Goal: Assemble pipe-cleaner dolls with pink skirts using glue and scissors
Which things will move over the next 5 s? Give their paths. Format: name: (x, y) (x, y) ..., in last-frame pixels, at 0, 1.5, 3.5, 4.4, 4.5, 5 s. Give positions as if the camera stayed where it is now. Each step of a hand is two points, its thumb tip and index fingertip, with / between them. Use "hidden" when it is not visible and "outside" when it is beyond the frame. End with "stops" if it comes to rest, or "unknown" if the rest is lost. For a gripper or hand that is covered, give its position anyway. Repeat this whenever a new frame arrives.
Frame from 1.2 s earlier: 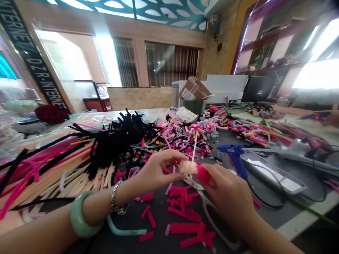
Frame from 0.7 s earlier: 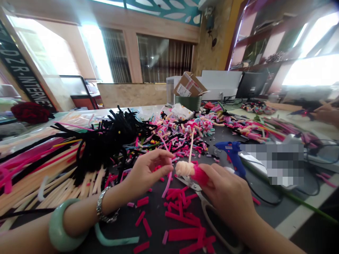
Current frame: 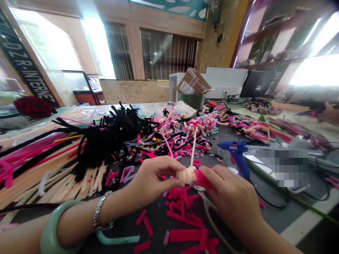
peach pipe-cleaner doll with pink outfit: (194, 176) (198, 177) (162, 175) (160, 179) (161, 179) (157, 179)
gray-handled scissors: (206, 202) (206, 202) (206, 202) (204, 195) (205, 190) (201, 170)
left hand: (185, 184)/(187, 175) (171, 161)/(172, 154) (172, 172)/(174, 163) (173, 173)/(170, 173) (175, 173)/(171, 175) (170, 169)/(167, 169)
right hand: (205, 180)/(201, 173) (198, 181)/(199, 174) unknown

